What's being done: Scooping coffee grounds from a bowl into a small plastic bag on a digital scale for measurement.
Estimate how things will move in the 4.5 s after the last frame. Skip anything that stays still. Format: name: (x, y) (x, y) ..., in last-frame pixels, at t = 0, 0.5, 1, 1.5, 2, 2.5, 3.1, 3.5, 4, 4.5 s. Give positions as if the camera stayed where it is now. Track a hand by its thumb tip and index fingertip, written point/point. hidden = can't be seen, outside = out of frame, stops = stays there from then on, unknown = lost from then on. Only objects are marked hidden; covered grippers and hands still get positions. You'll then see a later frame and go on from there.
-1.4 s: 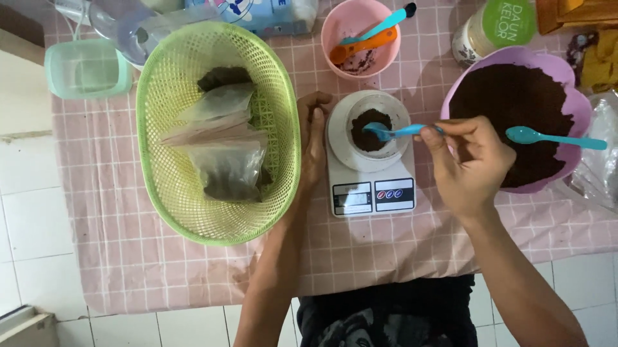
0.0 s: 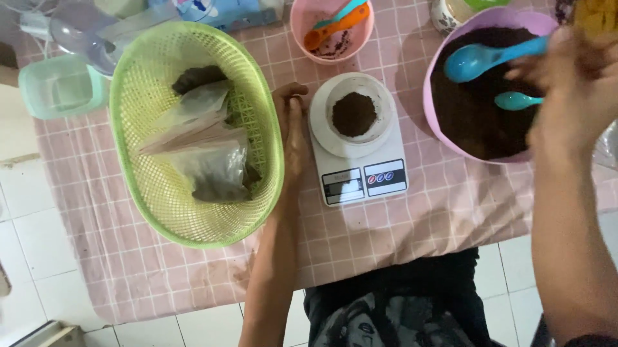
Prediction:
blue plastic measuring scoop: (497, 56) (539, 55) (520, 60) (517, 63) (547, 57) (556, 66) (462, 61) (524, 65) (447, 92) (505, 75)
left hand: (292, 100)/(305, 90) (292, 100)/(306, 90) (290, 99)/(304, 89) (289, 100)/(302, 90) (288, 99)/(305, 91) (288, 98)/(303, 90) (278, 97)/(297, 87) (290, 100)/(304, 91) stops
right hand: (562, 28)/(569, 36) (573, 28)/(599, 30) (569, 59)/(587, 47) (536, 75)/(544, 49) (559, 65)/(577, 50) (561, 65)/(587, 77) (450, 77)/(465, 83) (522, 76)/(535, 79) (451, 116)/(460, 114) (512, 82)/(532, 79)

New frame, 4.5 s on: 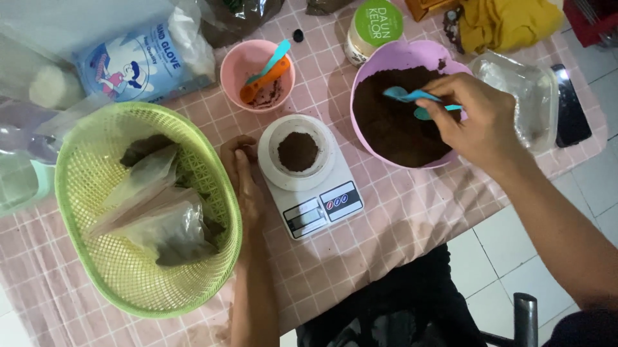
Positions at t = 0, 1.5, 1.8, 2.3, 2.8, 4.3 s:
blue plastic measuring scoop: (411, 95) (419, 148) (433, 142) (464, 120) (471, 133) (400, 122)
right hand: (419, 100)/(432, 95) (441, 151)/(432, 149) (459, 147)/(447, 145) (478, 117)/(477, 111) (485, 124)/(476, 123) (402, 116)/(397, 111)

